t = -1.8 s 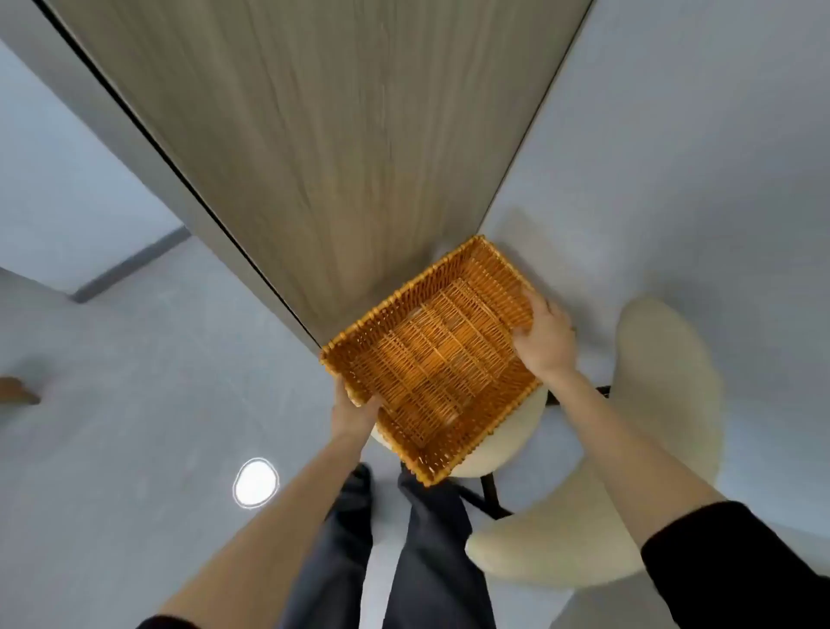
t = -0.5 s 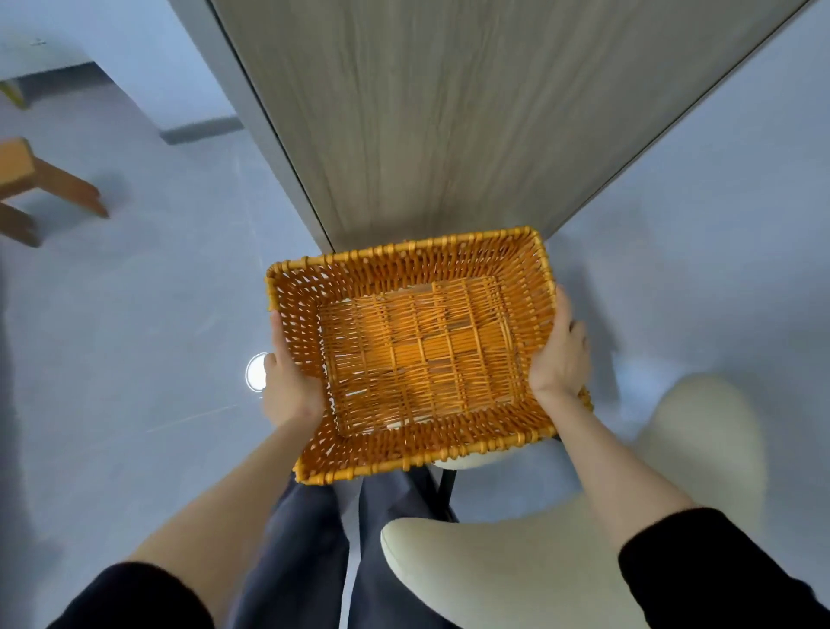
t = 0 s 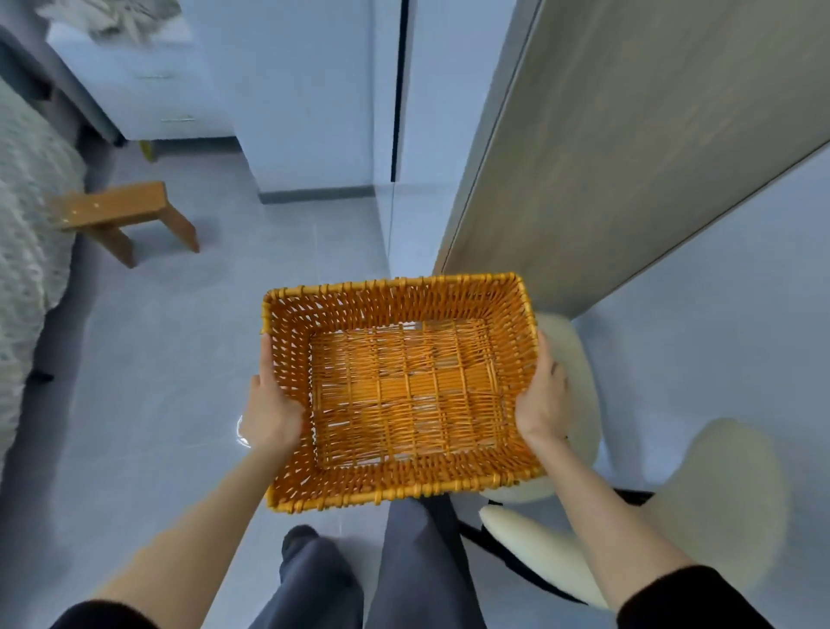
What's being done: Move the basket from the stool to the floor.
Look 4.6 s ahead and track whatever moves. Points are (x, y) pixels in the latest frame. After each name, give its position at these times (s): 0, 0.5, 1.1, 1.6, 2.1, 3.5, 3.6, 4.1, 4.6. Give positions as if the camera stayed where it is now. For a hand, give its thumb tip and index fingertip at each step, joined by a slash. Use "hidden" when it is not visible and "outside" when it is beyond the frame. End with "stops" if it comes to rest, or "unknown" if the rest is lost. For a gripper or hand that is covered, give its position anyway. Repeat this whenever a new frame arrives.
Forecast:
orange wicker basket: (403, 390) (265, 380) (223, 263) (245, 192) (275, 196) (311, 235) (311, 234) (315, 228) (315, 228)
left hand: (289, 385)/(262, 333) (55, 397)/(9, 342) (33, 225)/(3, 168) (105, 122)/(89, 82) (181, 143)/(171, 114) (251, 206)/(243, 190) (253, 206)/(243, 191) (230, 125)/(227, 121) outside
right hand: (530, 380)/(543, 327) (356, 353)/(361, 299) (278, 184)/(284, 146) (301, 122)/(299, 86) (320, 135)/(325, 115) (338, 197)/(348, 188) (339, 201)/(346, 188) (294, 122)/(291, 112) outside

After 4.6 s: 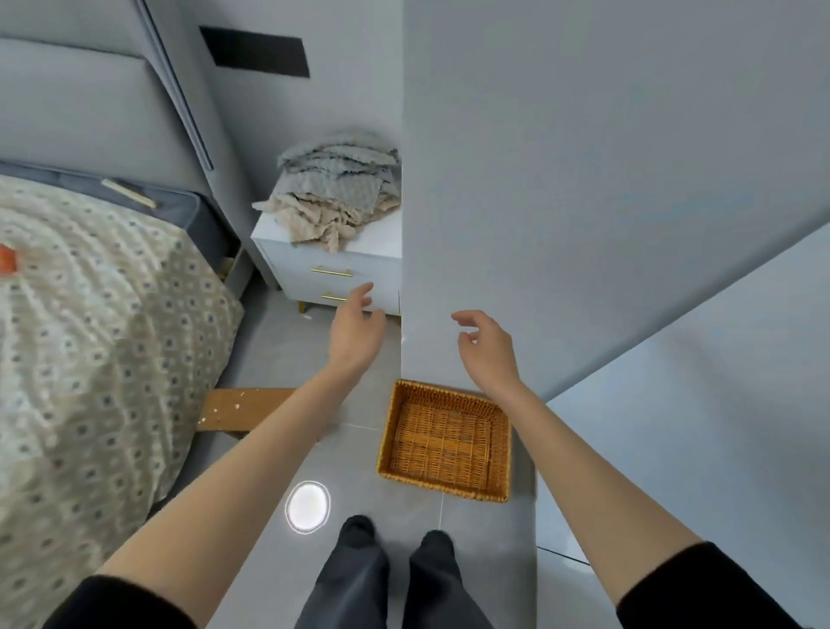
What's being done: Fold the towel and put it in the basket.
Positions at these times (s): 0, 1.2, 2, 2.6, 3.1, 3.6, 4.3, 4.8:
grey textured towel: (342, 156) (342, 156) (342, 156) (342, 156) (342, 156) (346, 156) (331, 150) (277, 148)
left hand: (374, 306)/(368, 279) (169, 96)/(182, 74) (231, 38)/(236, 18) (277, 66)/(287, 60) (324, 125)/(334, 119) (329, 140)/(337, 137) (297, 131)/(297, 136) (255, 111)/(257, 114)
right hand: (464, 333)/(452, 314) (255, 133)/(247, 112) (310, 66)/(305, 52) (315, 89)/(313, 79) (346, 132)/(347, 127) (346, 144)/(348, 138) (353, 155)/(354, 158) (310, 149)/(331, 144)

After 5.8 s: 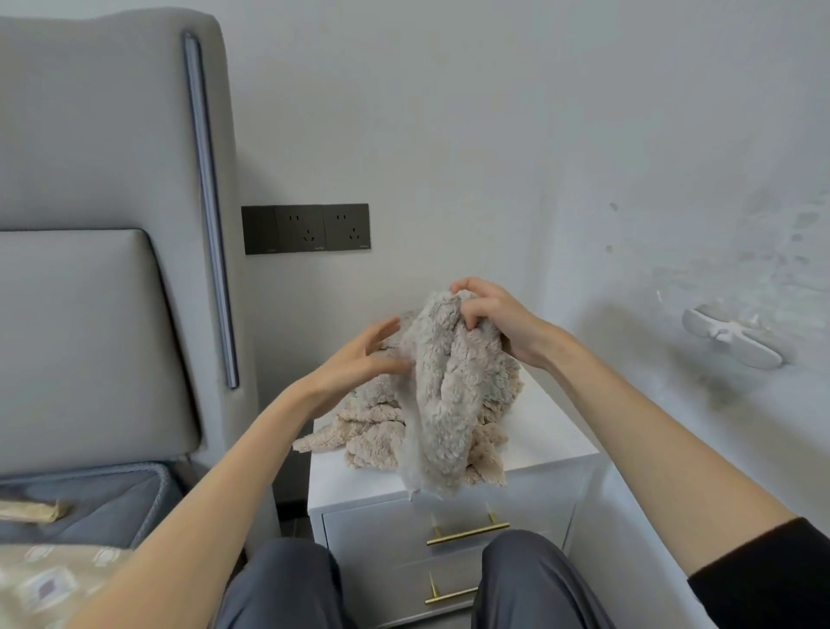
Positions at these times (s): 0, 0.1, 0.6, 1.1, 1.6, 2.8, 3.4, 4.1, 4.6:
grey textured towel: (444, 386) (439, 399) (406, 387) (380, 372) (411, 374) (417, 388) (423, 402) (424, 408) (422, 409)
left hand: (415, 365)/(405, 319) (411, 384)/(428, 335) (382, 352)/(383, 338) (349, 324)/(348, 317) (346, 334)/(333, 329) (332, 364)/(337, 349) (337, 353)/(332, 367) (353, 378)/(337, 406) (343, 374)/(342, 387)
right hand: (464, 325)/(449, 304) (458, 332)/(440, 315) (435, 333)/(451, 320) (403, 367)/(378, 378) (481, 339)/(469, 339) (497, 370)/(506, 359) (507, 354)/(515, 351) (498, 383)/(510, 408) (505, 385)/(516, 405)

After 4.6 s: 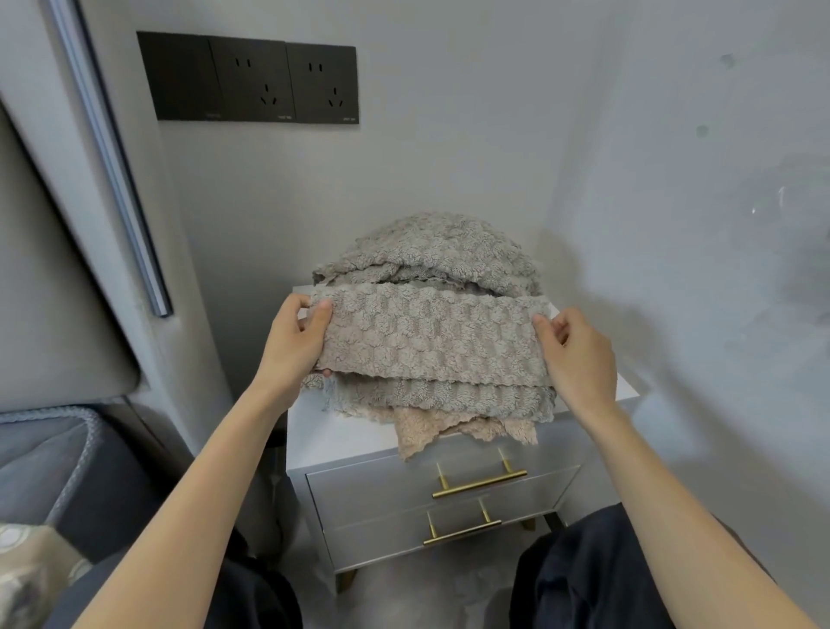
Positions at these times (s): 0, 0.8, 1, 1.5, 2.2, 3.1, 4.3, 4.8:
grey textured towel: (432, 344) (430, 352) (429, 355) (446, 357) (579, 363) (545, 367) (546, 365) (551, 363)
pile of grey and beige towels: (431, 272) (431, 272) (431, 272) (431, 272) (431, 272) (380, 282) (374, 303) (374, 303)
left hand: (326, 297)/(326, 315) (323, 320)/(323, 318) (331, 337)/(318, 330) (388, 310)/(388, 284) (524, 311)/(511, 343) (408, 337)/(442, 310) (517, 367)/(521, 341) (533, 447)/(540, 366)
right hand: (541, 315)/(553, 340) (541, 336)/(543, 360) (531, 352)/(539, 361) (515, 343)/(521, 354) (678, 274)/(667, 278) (530, 280)/(523, 288) (547, 282)/(540, 267) (586, 341)/(609, 366)

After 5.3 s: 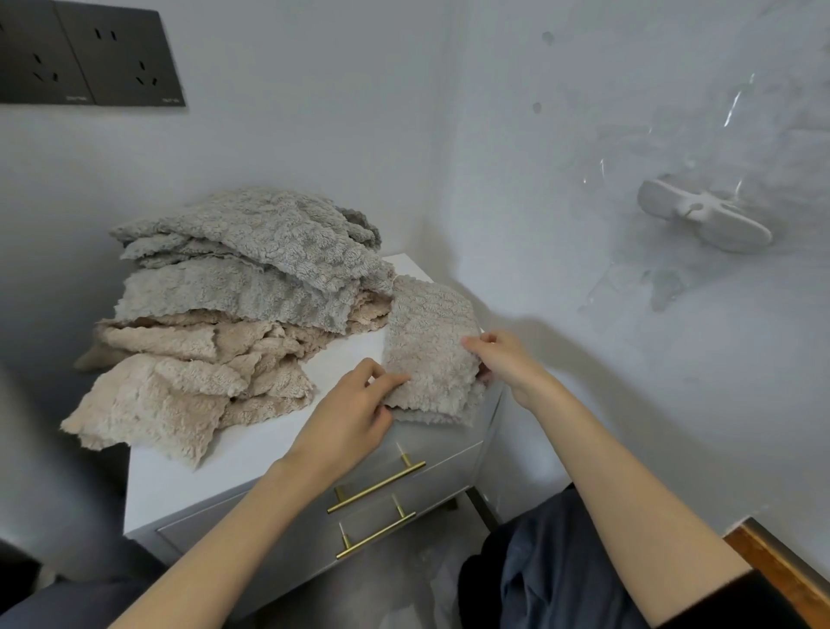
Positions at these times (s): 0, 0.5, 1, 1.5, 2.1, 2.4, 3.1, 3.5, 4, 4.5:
left hand: (385, 402)/(408, 370) (368, 416)/(390, 405) (405, 358)/(416, 340) (428, 376)/(437, 339) (394, 344)/(383, 330) (390, 385)/(357, 392) (378, 380)/(408, 344) (392, 385)/(399, 385) (391, 365)/(369, 394) (389, 364)/(355, 397)
right hand: (462, 339)/(478, 349) (464, 377)/(475, 376) (472, 323)/(476, 354) (482, 310)/(481, 323) (463, 337)/(483, 374) (453, 381)/(485, 390) (475, 375)/(463, 319) (464, 384)/(474, 390) (448, 427)/(449, 366) (463, 387)/(500, 416)

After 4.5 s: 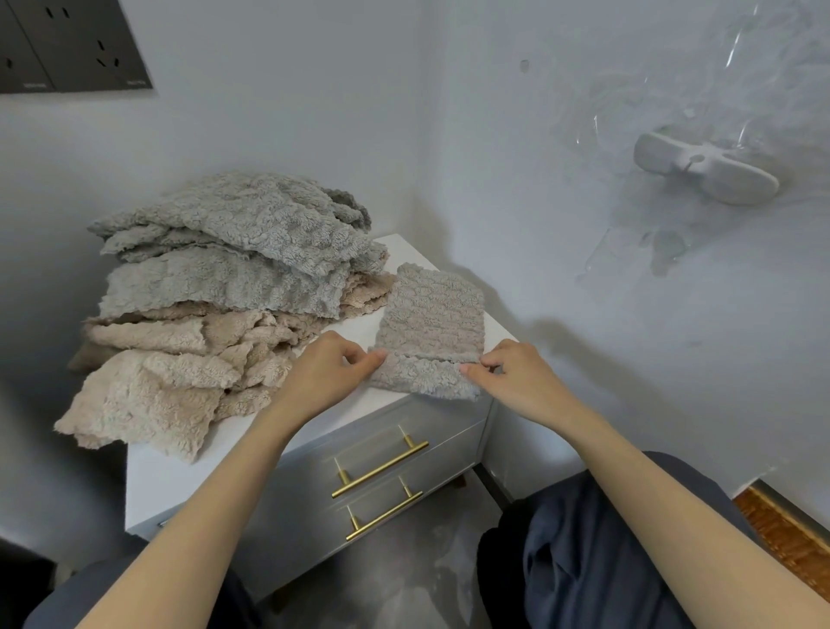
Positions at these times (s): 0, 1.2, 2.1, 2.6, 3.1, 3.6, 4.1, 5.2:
left hand: (384, 346)/(352, 382) (387, 358)/(387, 355) (397, 331)/(381, 336) (397, 340)/(402, 330) (398, 344)/(395, 347) (394, 324)/(382, 331) (396, 325)/(386, 328) (388, 331)/(370, 350)
right hand: (461, 365)/(500, 392) (475, 352)/(468, 348) (437, 364)/(418, 326) (479, 355)/(454, 320) (488, 338)/(467, 325) (477, 316)/(487, 315) (444, 348)/(420, 311) (470, 323)/(476, 334)

